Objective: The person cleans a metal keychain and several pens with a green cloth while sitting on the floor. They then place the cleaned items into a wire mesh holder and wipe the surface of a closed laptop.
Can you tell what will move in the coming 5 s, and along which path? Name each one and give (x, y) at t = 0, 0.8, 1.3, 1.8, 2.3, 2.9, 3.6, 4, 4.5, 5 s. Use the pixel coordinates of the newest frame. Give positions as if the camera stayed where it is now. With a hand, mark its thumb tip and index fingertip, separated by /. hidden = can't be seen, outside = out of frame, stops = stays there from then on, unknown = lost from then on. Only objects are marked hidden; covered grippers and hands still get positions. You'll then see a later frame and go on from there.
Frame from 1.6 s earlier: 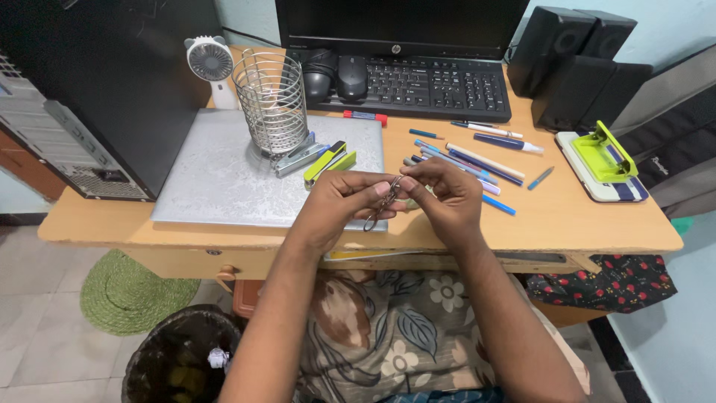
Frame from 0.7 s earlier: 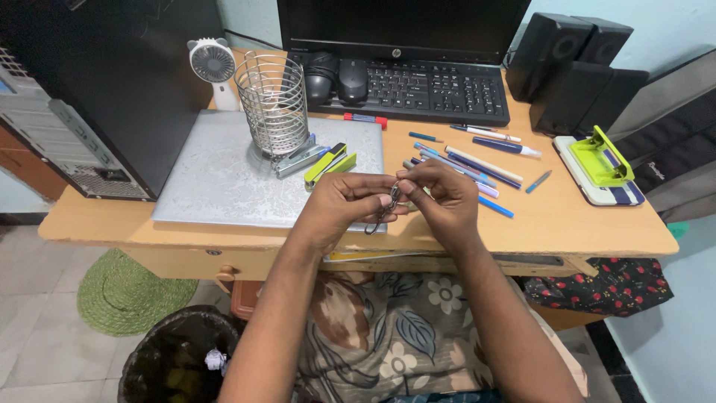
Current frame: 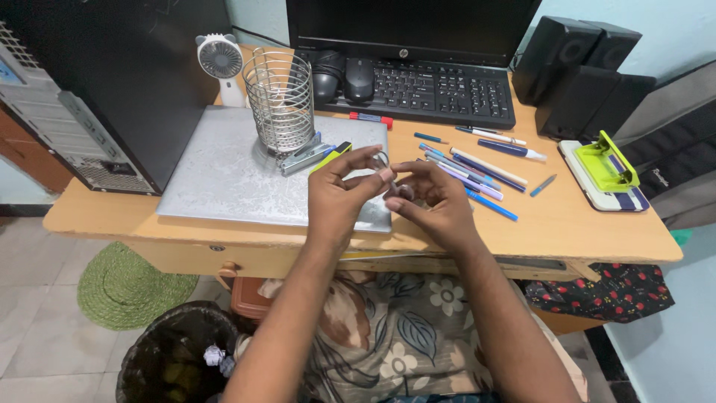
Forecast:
metal keychain: (386, 174) (389, 185) (392, 185) (385, 191) (385, 201) (389, 188) (396, 178) (400, 177) (398, 175) (396, 183)
left hand: (384, 173)/(379, 148) (380, 182)/(381, 170) (387, 182)/(385, 173) (386, 197)/(378, 181) (384, 209)/(379, 196) (381, 190)/(380, 187) (377, 169)/(379, 166) (381, 175)/(387, 167) (380, 173)/(384, 166) (391, 184)/(391, 177)
right hand: (394, 203)/(396, 171) (410, 198)/(402, 185) (409, 197)/(403, 186) (401, 202)/(402, 199) (413, 219)/(400, 213) (394, 208)/(395, 204) (412, 186)/(417, 159) (413, 185)/(418, 161) (413, 184)/(422, 166) (405, 191)/(404, 166)

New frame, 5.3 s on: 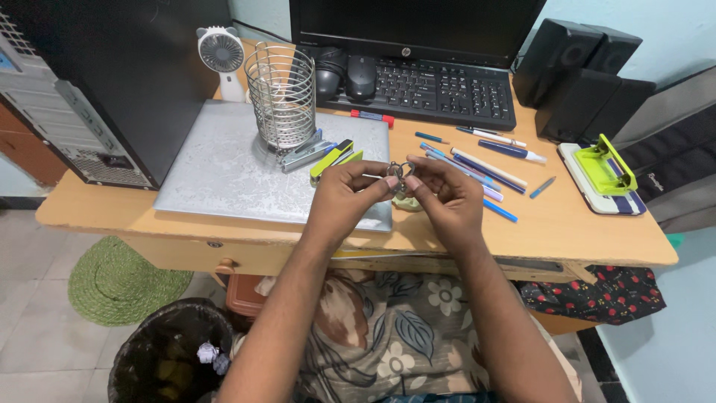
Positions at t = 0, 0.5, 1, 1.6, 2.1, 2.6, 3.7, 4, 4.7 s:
metal keychain: (399, 178) (399, 177) (398, 178) (397, 173) (404, 170) (405, 175) (384, 177) (378, 178) (378, 178)
small green cloth: (408, 203) (408, 203) (408, 203) (408, 203) (408, 203) (408, 203) (408, 203) (402, 193) (554, 152)
left hand: (394, 181)/(394, 170) (393, 180)/(394, 171) (392, 184)/(395, 170) (388, 182)/(389, 157) (391, 173)/(391, 167) (396, 175)/(395, 172) (354, 150)/(358, 141) (349, 152)/(354, 146) (407, 184)/(407, 171)
right hand: (411, 183)/(411, 160) (411, 186)/(413, 163) (406, 189)/(405, 164) (404, 192)/(405, 163) (408, 187)/(410, 165) (413, 183)/(412, 177) (409, 176)/(406, 162) (411, 180)/(411, 166) (556, 117)/(547, 121)

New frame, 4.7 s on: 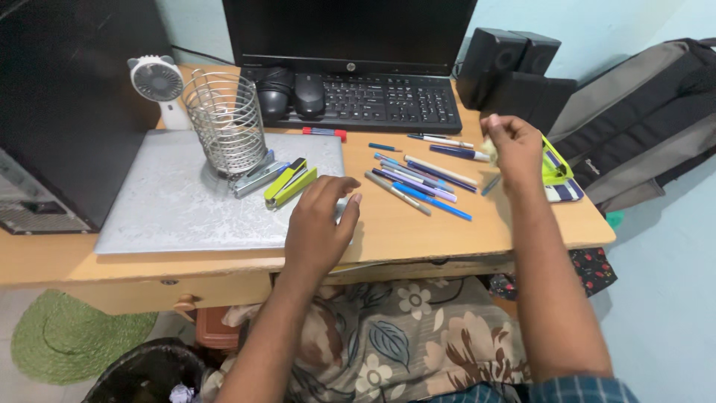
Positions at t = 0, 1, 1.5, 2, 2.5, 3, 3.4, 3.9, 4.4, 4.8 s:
small green cloth: (490, 149) (386, 199) (381, 190) (380, 193) (379, 191) (383, 184) (378, 187) (368, 189) (424, 140) hidden
short light blue pencil: (491, 184) (354, 200) (364, 172) (371, 178) (370, 186) (369, 195) (367, 202) (362, 192) (356, 178) (356, 178)
left hand: (356, 198)/(354, 185) (351, 201)/(352, 190) (346, 185)/(343, 181) (368, 202)/(367, 195) (359, 201)/(366, 198) (371, 205)/(364, 202) (374, 209)/(362, 205) (351, 181)/(338, 175) (332, 180)/(324, 170) (377, 209)/(373, 197)
right hand: (489, 116)/(482, 120) (361, 203)/(367, 189) (386, 173)/(371, 166) (384, 182)/(386, 169) (384, 181)/(376, 175) (387, 172)/(376, 169) (382, 176)/(373, 179) (368, 177)/(373, 189) (435, 147)/(439, 135) (455, 122)/(458, 127)

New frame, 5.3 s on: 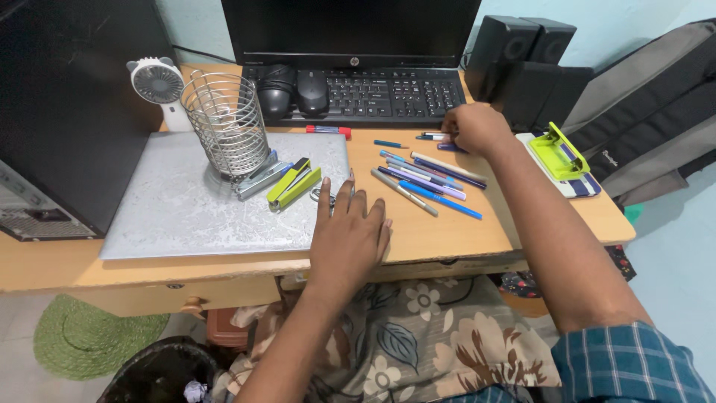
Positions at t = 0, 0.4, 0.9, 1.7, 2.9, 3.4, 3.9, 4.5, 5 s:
small green cloth: hidden hidden (401, 171) (333, 186) (378, 199) hidden hidden hidden hidden
short light blue pencil: (351, 176) (351, 176) (351, 176) (351, 176) (351, 176) (351, 176) (350, 203) (354, 194) (352, 194)
short teal pencil: (390, 143) (390, 143) (371, 151) (327, 168) (367, 209) (369, 194) stops
short dark pencil: (435, 133) (397, 134) (359, 191) (316, 168) (362, 209) (360, 198) (359, 200) hidden hidden
left hand: (387, 222)/(376, 204) (386, 222)/(379, 197) (360, 197)/(354, 181) (317, 174)/(315, 174) (349, 189)/(344, 174) (336, 203)/(346, 175) (351, 211)/(352, 177) (354, 212)/(350, 178) (347, 209)/(350, 174)
right hand: (452, 138)/(447, 131) (407, 143)/(410, 135) (378, 194)/(374, 183) (337, 207)/(312, 155) (360, 197)/(371, 195) (378, 183)/(368, 171) (360, 211)/(359, 191) (360, 202)/(358, 180) (356, 202)/(354, 182)

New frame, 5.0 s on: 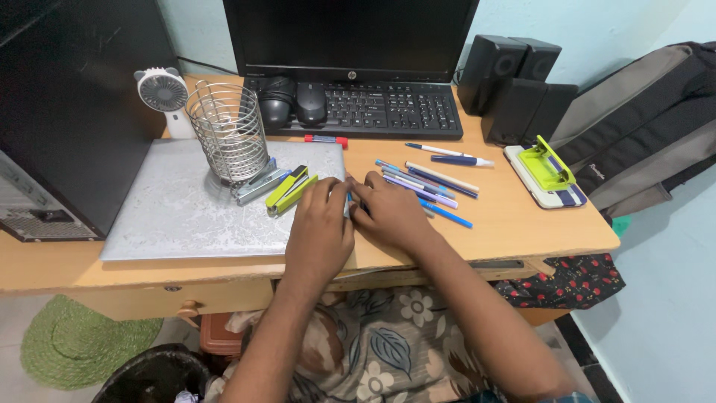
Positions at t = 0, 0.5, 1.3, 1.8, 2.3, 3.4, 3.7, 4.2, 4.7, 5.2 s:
small green cloth: hidden hidden (402, 211) (443, 201) (419, 201) (403, 207) (414, 219) (404, 219) (409, 221) (462, 235)
short light blue pencil: (349, 199) (347, 203) (354, 180) stops
grey pen: hidden hidden (379, 192) (379, 192) (394, 199) (352, 210) (359, 213) (358, 212) (354, 204) (389, 228)
left hand: (345, 215)/(347, 181) (348, 216)/(346, 182) (348, 216)/(349, 184) (355, 215)/(352, 189) (358, 215)/(352, 191) (348, 200)/(340, 189) (346, 200)/(338, 190) (347, 201)/(338, 192) (332, 192)/(326, 180) (378, 237)/(378, 228)
right hand: (353, 208)/(352, 189) (354, 205)/(352, 184) (372, 217)/(384, 197) (444, 186)/(443, 172) (414, 212)/(419, 205) (409, 244)/(401, 236) (427, 224)/(427, 216) (415, 237)/(413, 231) (423, 239)/(421, 229) (454, 218)/(460, 210)

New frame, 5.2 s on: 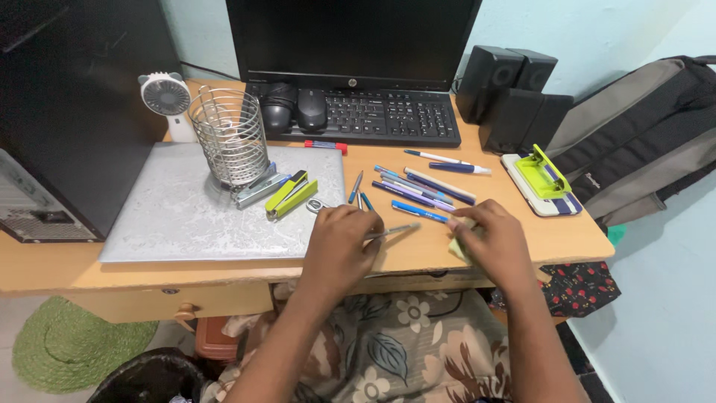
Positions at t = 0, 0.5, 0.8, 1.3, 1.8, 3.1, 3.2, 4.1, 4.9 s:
small green cloth: (460, 240) (458, 234) (437, 216) (382, 205) (370, 206) (376, 207) (371, 207) (367, 202) (376, 199)
bright blue pen: (423, 213) (414, 213) (411, 199) (420, 189) (392, 173) (393, 177) (389, 173) (395, 170) (399, 171)
left hand: (377, 241)/(377, 233) (384, 239)/(382, 196) (381, 221)/(378, 211) (389, 224)/(392, 242) (374, 209)/(375, 226) (369, 210)/(375, 231) (366, 209)/(371, 232) (368, 212)/(367, 238) (369, 213)/(376, 235)
right hand: (452, 223)/(457, 215) (450, 218)/(454, 211) (455, 206)/(458, 195) (425, 203)/(429, 181) (382, 208)/(383, 186) (384, 215)/(385, 193) (380, 218)/(376, 203) (370, 200)/(350, 190) (390, 196)/(353, 202)

